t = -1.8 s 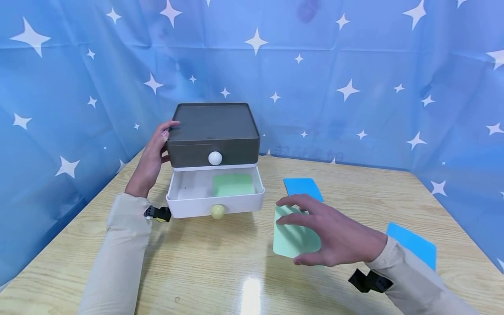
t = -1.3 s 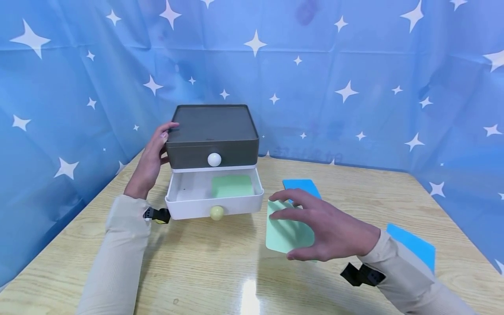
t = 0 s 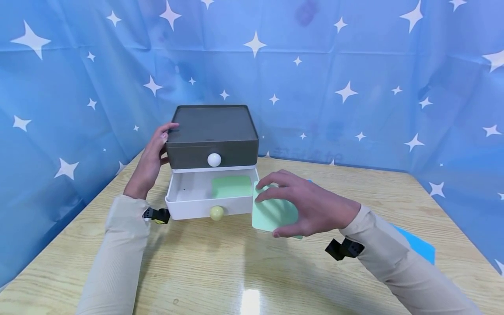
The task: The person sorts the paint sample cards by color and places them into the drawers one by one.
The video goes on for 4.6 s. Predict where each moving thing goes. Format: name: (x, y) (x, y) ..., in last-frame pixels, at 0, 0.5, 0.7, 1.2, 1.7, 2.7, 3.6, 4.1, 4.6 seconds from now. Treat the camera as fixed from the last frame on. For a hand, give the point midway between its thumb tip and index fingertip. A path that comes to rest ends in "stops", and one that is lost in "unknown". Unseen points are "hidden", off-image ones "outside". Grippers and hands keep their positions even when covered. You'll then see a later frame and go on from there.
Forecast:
light green paint sample card: (277, 209) (271, 202) (267, 198) (257, 194) (250, 192) (230, 187) (226, 184) stops
right hand: (271, 221) (266, 214) (263, 209) (251, 205) (244, 202) (233, 196) (222, 216) (223, 217) (220, 212)

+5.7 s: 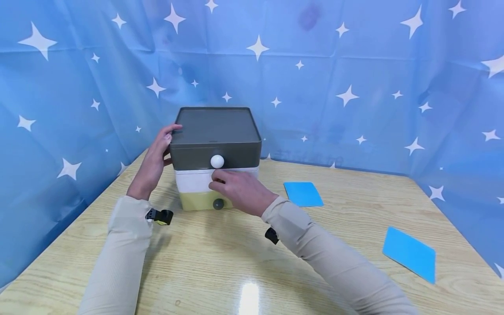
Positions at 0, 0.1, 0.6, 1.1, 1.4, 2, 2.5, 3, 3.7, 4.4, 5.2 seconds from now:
yellow-green drawer with gray knob: (217, 201) (217, 201) (217, 201) (217, 201) (218, 201) (218, 207) (219, 219) stops
right hand: (224, 189) (224, 188) (224, 190) (225, 211) (226, 211) (229, 218) (230, 238) (229, 245) (277, 177) (299, 189) (299, 192)

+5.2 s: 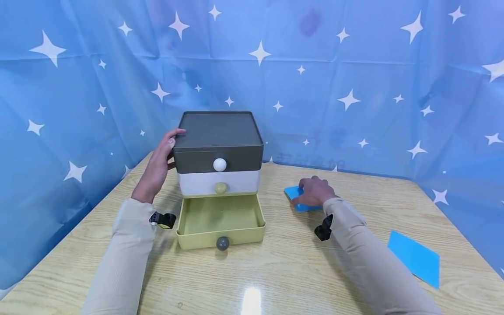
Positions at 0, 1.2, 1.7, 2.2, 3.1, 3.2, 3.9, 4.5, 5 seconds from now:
blue paint sample card: (305, 198) (271, 214) (241, 219) (231, 217) (225, 216) stops
right hand: (301, 195) (273, 222) (243, 228) (237, 223) (282, 218) (294, 219) (352, 237) (399, 249) (402, 250)

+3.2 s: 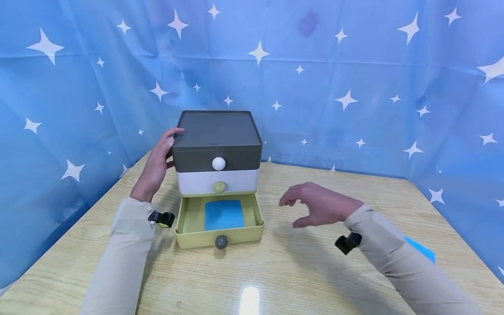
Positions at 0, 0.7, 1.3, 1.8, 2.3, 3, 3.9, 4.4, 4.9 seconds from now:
blue paint sample card: (412, 255) (412, 255) (412, 255) (409, 256) (409, 255) (396, 249) (356, 229) (335, 224) (297, 213)
right hand: (292, 218) (350, 236) (395, 247) (399, 249) (399, 249) (386, 247) (349, 232) (326, 227) (291, 218)

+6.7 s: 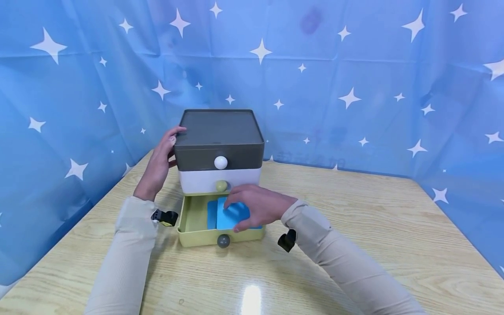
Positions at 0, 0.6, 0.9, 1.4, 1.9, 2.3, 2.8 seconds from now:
yellow-green drawer with gray knob: (222, 221) (222, 221) (222, 221) (221, 219) (221, 212) (221, 205) (221, 202)
right hand: (235, 220) (226, 236) (223, 245) (227, 241) (226, 225) (229, 212) (231, 209)

